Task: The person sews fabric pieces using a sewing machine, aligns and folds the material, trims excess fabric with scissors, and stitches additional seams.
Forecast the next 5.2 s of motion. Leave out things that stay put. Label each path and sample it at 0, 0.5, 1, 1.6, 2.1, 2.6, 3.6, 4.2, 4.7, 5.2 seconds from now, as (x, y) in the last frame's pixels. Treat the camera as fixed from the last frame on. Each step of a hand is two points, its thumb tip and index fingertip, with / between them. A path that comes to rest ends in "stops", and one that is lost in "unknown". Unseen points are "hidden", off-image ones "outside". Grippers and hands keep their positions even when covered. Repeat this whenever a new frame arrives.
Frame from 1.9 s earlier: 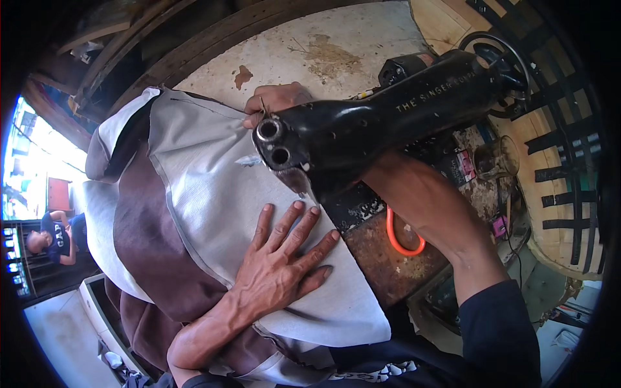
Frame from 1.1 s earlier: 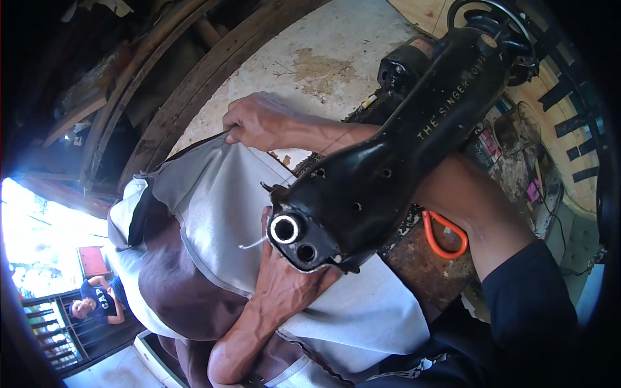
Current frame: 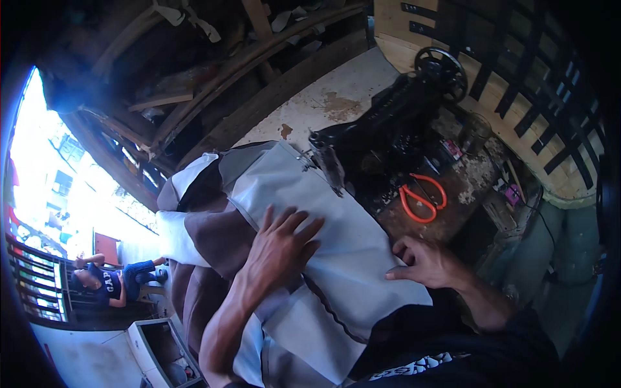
grey and brown fabric cover: (277, 257) (284, 276) (310, 292) (326, 277) (321, 264) (320, 265) (287, 254) (283, 235) (275, 233) (265, 228)
left hand: (313, 246)/(321, 220) (224, 316)/(211, 301) (247, 281)/(235, 261) (366, 249)/(372, 228) (365, 254)/(372, 235) (372, 256)/(377, 235) (371, 258)/(381, 236) (364, 255)/(375, 230) (352, 240)/(362, 216) (348, 227)/(355, 205)
right hand: (389, 271)/(401, 252) (402, 269)/(401, 261) (407, 271)/(400, 264) (410, 281)/(407, 284) (413, 294)/(411, 297) (415, 294)/(414, 297) (329, 162)/(322, 151) (310, 156)/(300, 152) (291, 159)/(294, 150) (285, 151)/(293, 144)

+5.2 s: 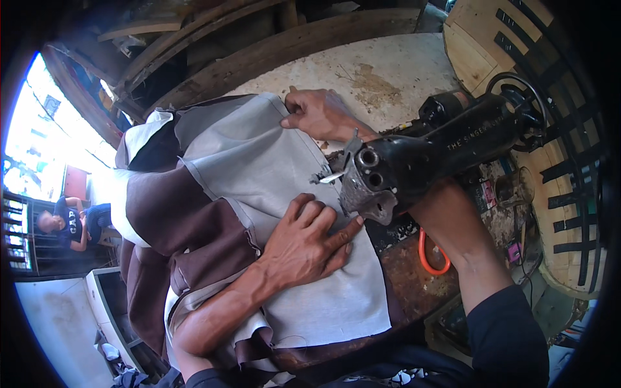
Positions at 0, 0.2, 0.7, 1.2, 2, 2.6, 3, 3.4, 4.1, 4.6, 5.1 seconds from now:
grey and brown fabric cover: (238, 223) (238, 224) (240, 257) (235, 274) (253, 277) (257, 285) (255, 288) (249, 290) (253, 290) (247, 286) (238, 277)
left hand: (342, 248)/(359, 225) (342, 241)/(359, 218) (339, 284)/(348, 241) (274, 334)/(277, 316) (324, 328)/(336, 310) (352, 309)/(362, 297) (350, 315)/(367, 302) (356, 315)/(370, 301) (357, 317)/(371, 303) (349, 320)/(371, 301) (343, 305)/(366, 287)
right hand: (285, 123)/(296, 115) (293, 124)/(302, 114) (373, 322)/(365, 308) (378, 314)/(373, 308) (375, 312)/(370, 305) (373, 330)/(378, 311) (363, 334)/(373, 313) (368, 332)/(376, 313) (380, 333)/(385, 313) (381, 327)/(385, 311) (379, 315)/(382, 295)

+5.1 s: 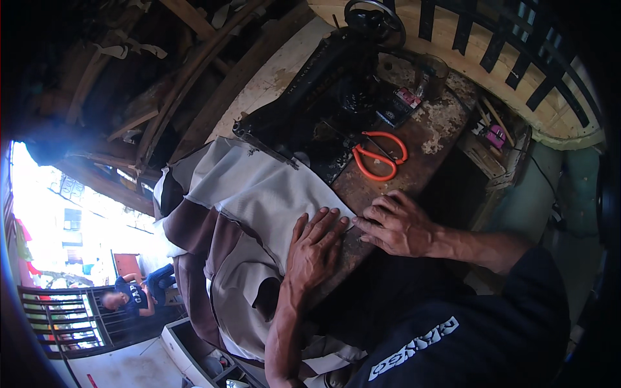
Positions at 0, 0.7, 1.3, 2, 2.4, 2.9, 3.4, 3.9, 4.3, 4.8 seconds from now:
grey and brown fabric cover: (243, 238) (237, 232) (232, 227) (226, 219) (222, 219) (220, 219) (220, 220) (219, 222) stops
left hand: (337, 242)/(346, 220) (326, 230)/(331, 205) (321, 217)/(321, 192) (311, 208)/(311, 182) (306, 201)/(306, 178) (299, 192)/(303, 178) (299, 193)/(305, 179) (295, 191)/(301, 177) (294, 185)/(300, 173) (295, 185)/(301, 172)
right hand: (367, 239)/(359, 220) (356, 224)/(345, 207) (348, 211)/(331, 192) (336, 200)/(321, 180) (335, 192)/(319, 176) (331, 181)/(318, 174) (328, 179)/(315, 174) (328, 173)/(316, 169) (327, 168)/(313, 163) (325, 169)/(310, 163)

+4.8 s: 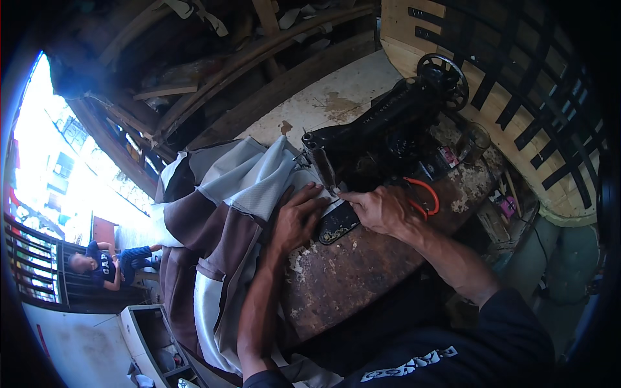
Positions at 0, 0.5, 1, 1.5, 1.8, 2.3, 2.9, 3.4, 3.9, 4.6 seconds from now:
grey and brown fabric cover: (225, 228) (227, 222) (221, 227) (220, 226) (229, 234) (230, 247) (227, 275) (268, 303) (266, 304) (264, 306)
black sewing machine handwheel: (442, 81) (448, 83) (439, 81) (438, 80) (430, 77) (444, 82) stops
left hand: (318, 211)/(327, 200) (316, 217)/(330, 203) (313, 218)/(326, 204) (315, 217)/(324, 202) (322, 209)/(330, 196) (301, 276)/(293, 249) (293, 344)/(258, 346) outside (162, 276)/(146, 274) (214, 380)/(224, 385)
right hand: (354, 203)/(340, 193) (421, 51)/(421, 51) (367, 34)/(376, 42) (393, 30)/(396, 36) (388, 58)/(403, 54) (393, 122)/(393, 141) (320, 159)/(306, 150) (367, 256)/(368, 253) (366, 359)/(377, 308) (403, 332)/(396, 317)

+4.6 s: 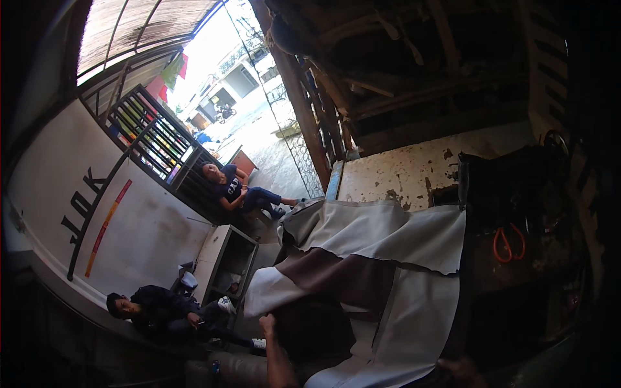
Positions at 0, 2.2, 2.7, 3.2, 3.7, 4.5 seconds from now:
grey and brown fabric cover: (364, 276) (414, 271) (416, 274) (416, 276) (409, 277) (408, 273)
left hand: (265, 307)/(265, 316) (450, 275)/(464, 268) (451, 280)/(465, 277) (459, 288)/(466, 282) (454, 293)/(467, 279) (450, 299)/(469, 280)
right hand: (439, 363)/(443, 352) (429, 323)/(426, 321) (427, 336)/(423, 334) (426, 342)/(423, 338) (488, 243)/(487, 239) (470, 205)/(470, 204)

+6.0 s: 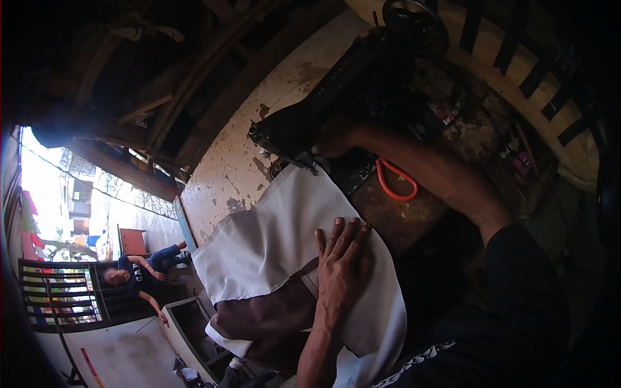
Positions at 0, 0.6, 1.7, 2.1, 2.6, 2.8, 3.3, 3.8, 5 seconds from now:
grey and brown fabric cover: (301, 272) (297, 262) (285, 244) (282, 227) (276, 223) (273, 220) (267, 238) (280, 255) (294, 264)
left hand: (364, 254)/(366, 226) (357, 245)/(358, 216) (332, 220)/(333, 189) (331, 214)/(332, 182) (330, 205)/(329, 190) (331, 202)/(331, 182) (324, 198)/(326, 176) (319, 186)/(322, 166) (287, 234)/(285, 216)
right hand: (316, 154)/(316, 152) (304, 154)/(304, 147) (282, 135)/(287, 129) (280, 123)/(286, 121) (277, 121)/(283, 121) (277, 119)/(283, 118) (371, 249)/(382, 252) (376, 333)/(392, 326) (390, 331)/(398, 333)

